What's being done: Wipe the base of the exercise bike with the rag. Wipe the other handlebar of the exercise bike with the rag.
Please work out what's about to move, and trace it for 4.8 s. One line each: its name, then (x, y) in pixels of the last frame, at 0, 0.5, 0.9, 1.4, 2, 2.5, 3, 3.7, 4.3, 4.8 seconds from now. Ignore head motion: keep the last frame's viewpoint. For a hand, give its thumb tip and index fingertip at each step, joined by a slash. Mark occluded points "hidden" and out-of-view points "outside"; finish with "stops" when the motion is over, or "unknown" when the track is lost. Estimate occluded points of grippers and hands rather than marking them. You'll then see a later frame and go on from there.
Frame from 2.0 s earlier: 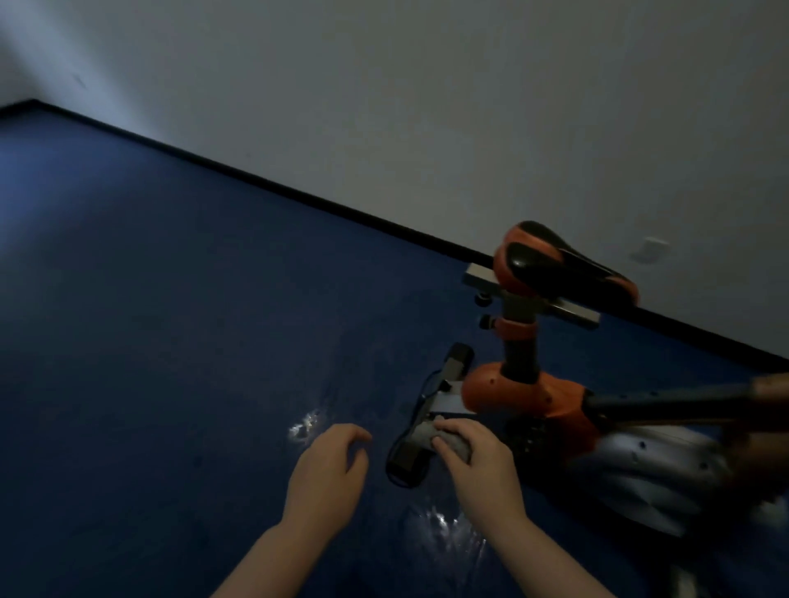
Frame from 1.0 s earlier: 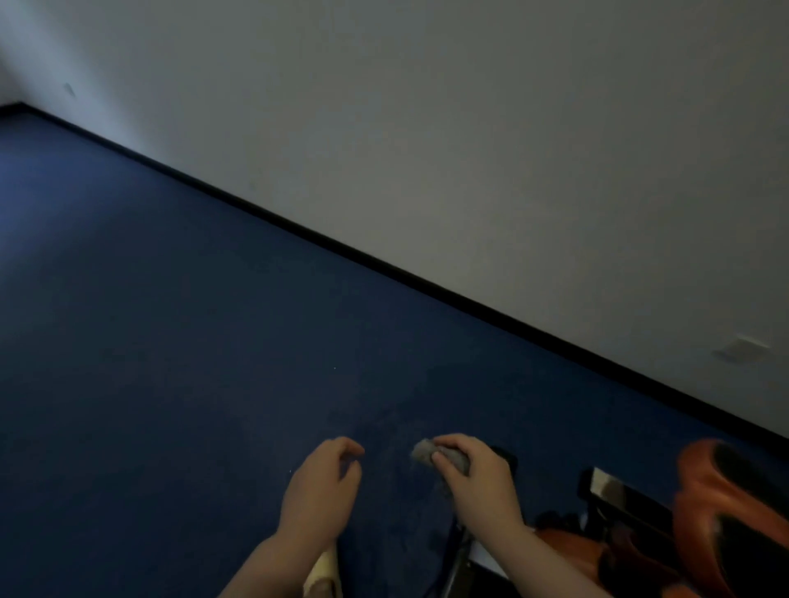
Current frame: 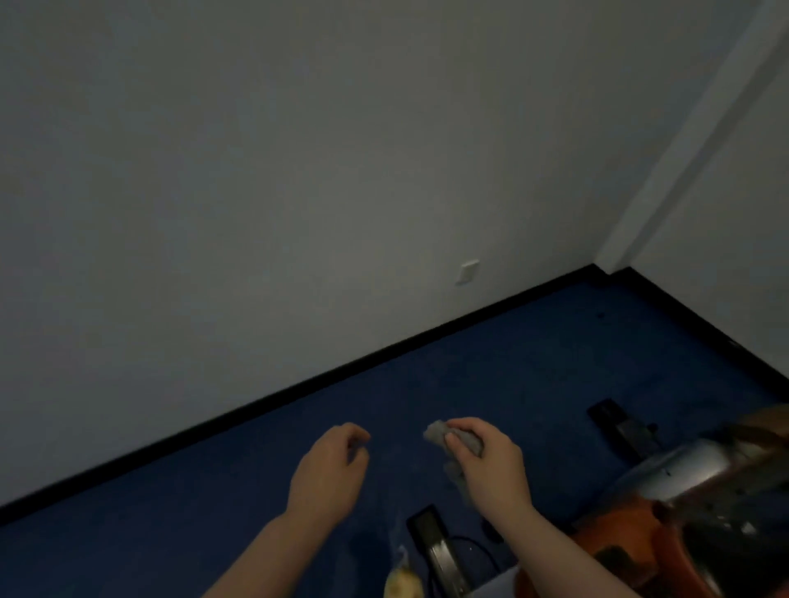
grey rag: (451, 439) (484, 304) (537, 288) (665, 281) outside outside outside outside outside outside
left hand: (361, 447)/(368, 435) (417, 304)/(425, 299) (484, 271)/(495, 268) (608, 254)/(619, 254) outside outside outside outside outside outside
right hand: (449, 436)/(447, 429) (483, 300)/(484, 295) (535, 288)/(539, 281) (663, 280)/(677, 274) outside outside outside outside outside outside

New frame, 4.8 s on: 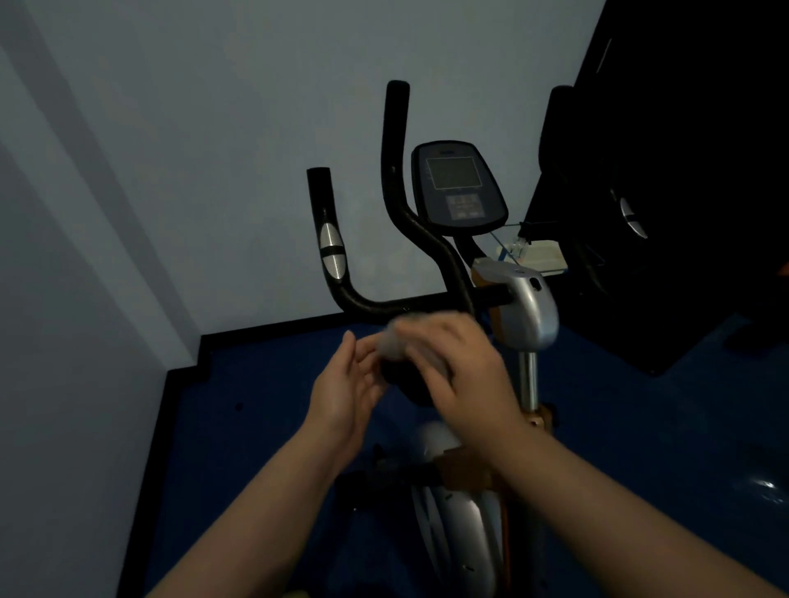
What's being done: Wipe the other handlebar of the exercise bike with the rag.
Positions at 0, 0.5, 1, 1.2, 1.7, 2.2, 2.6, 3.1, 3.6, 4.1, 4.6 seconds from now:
grey rag: (407, 345) (497, 306) (471, 302) (463, 283) (452, 250) (473, 284) (468, 272) (470, 280) (440, 237) (406, 216) (385, 170)
left hand: (353, 330)/(396, 332) (413, 286)/(418, 268) (396, 289)/(412, 277) (398, 292)/(416, 282) (394, 289)/(414, 280) (406, 291)/(428, 281) (405, 295)/(424, 285) (407, 295)/(429, 284) (365, 221)/(379, 208) (337, 171)/(337, 173) (337, 169)/(336, 176)
right hand: (412, 348)/(401, 324) (497, 310)/(503, 298) (462, 306)/(470, 309) (455, 279)/(464, 282) (450, 236)/(455, 238) (467, 284)/(473, 287) (464, 268)/(470, 272) (460, 287)/(468, 290) (427, 251)/(437, 252) (398, 222)/(400, 211) (375, 167)/(384, 169)

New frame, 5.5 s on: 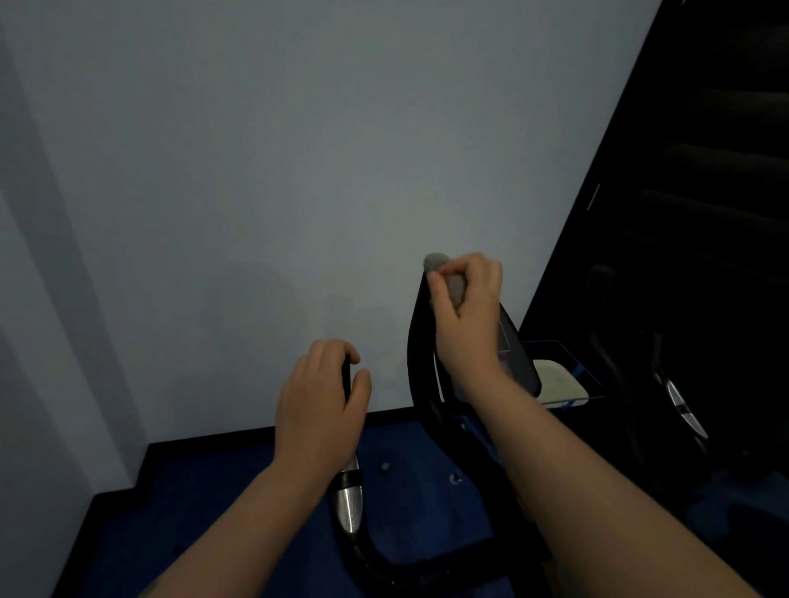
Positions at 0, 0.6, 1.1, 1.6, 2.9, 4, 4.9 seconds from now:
grey rag: (445, 276) (434, 369) (440, 373) (451, 287) hidden (536, 556) (559, 551)
left hand: (363, 369)/(361, 364) (364, 370)/(361, 365) (363, 370)/(362, 364) (363, 366)/(360, 364) (362, 367)/(359, 363) (482, 553)/(485, 511) (469, 555)/(479, 537)
right hand: (432, 277)/(437, 280) (424, 366)/(433, 367) (422, 383)/(431, 382) (457, 269)/(455, 257) (430, 309)/(427, 307) (510, 546)/(502, 549) (552, 556)/(552, 584)

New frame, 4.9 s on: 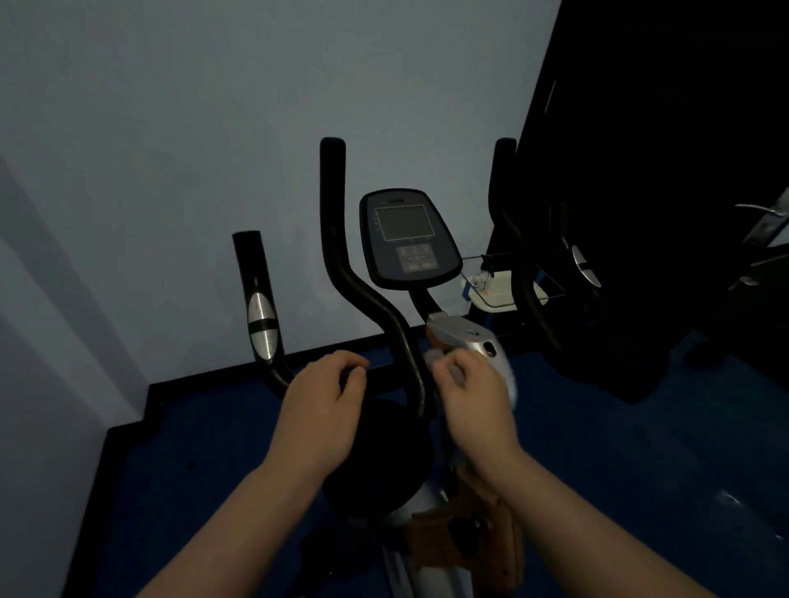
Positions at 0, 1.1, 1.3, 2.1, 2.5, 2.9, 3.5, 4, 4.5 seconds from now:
grey rag: (441, 363) (317, 384) (288, 377) (252, 273) (233, 231) (240, 243) (272, 347) (304, 353) (334, 361)
left hand: (359, 362)/(372, 354) (266, 346)/(275, 324) (239, 319)/(261, 300) (212, 236)/(237, 224) (176, 227)/(198, 217) (184, 226)/(205, 220) (289, 284)/(282, 303) (291, 286)/(268, 310) (285, 298)/(265, 311)
right hand: (436, 366)/(435, 386) (304, 391)/(299, 367) (280, 377)/(298, 358) (240, 267)/(255, 261) (219, 223)/(223, 227) (227, 240)/(252, 250) (272, 340)/(295, 357) (317, 343)/(317, 346) (324, 362)/(366, 354)

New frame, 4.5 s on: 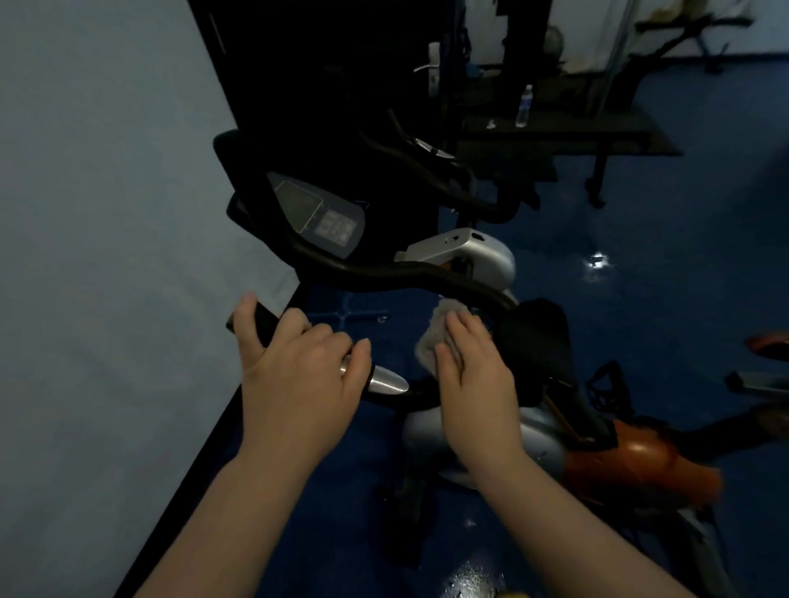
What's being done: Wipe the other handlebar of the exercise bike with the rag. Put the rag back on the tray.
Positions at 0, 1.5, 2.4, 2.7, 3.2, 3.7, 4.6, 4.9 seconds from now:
grey rag: (439, 335) (452, 334) (316, 346) (410, 379) (307, 350) (593, 520) outside outside
left hand: (353, 332)/(331, 371) (343, 323)/(330, 367) (220, 334)/(242, 291) (218, 340)/(232, 287) (256, 384)/(237, 309) (573, 513)/(581, 453) outside outside
right hand: (441, 341)/(452, 305) (436, 340)/(461, 316) (310, 354)/(316, 336) (291, 319)/(287, 304) (318, 381)/(306, 340) (594, 518)/(597, 467) outside outside

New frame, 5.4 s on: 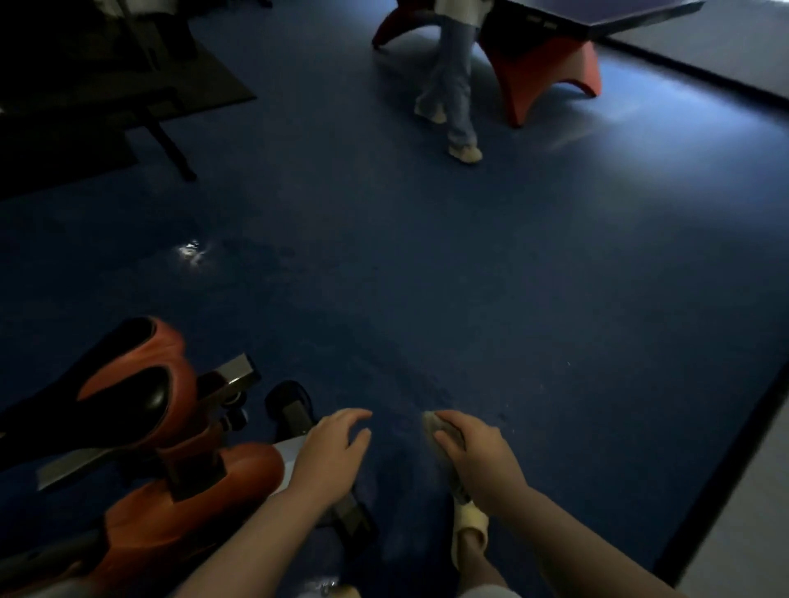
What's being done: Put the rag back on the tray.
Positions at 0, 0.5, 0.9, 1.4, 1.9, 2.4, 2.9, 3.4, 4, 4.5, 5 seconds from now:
grey rag: (441, 439) (431, 306) (340, 244) (230, 205) (132, 164) outside outside outside outside outside outside
left hand: (366, 426)/(370, 408) (393, 323)/(389, 313) (307, 262)/(303, 255) (188, 235)/(180, 233) (110, 206)/(99, 209) outside outside outside outside outside outside
right hand: (436, 430)/(432, 413) (427, 298)/(416, 292) (334, 239)/(324, 239) (216, 199)/(206, 204) (112, 159)/(104, 167) outside outside outside outside outside outside

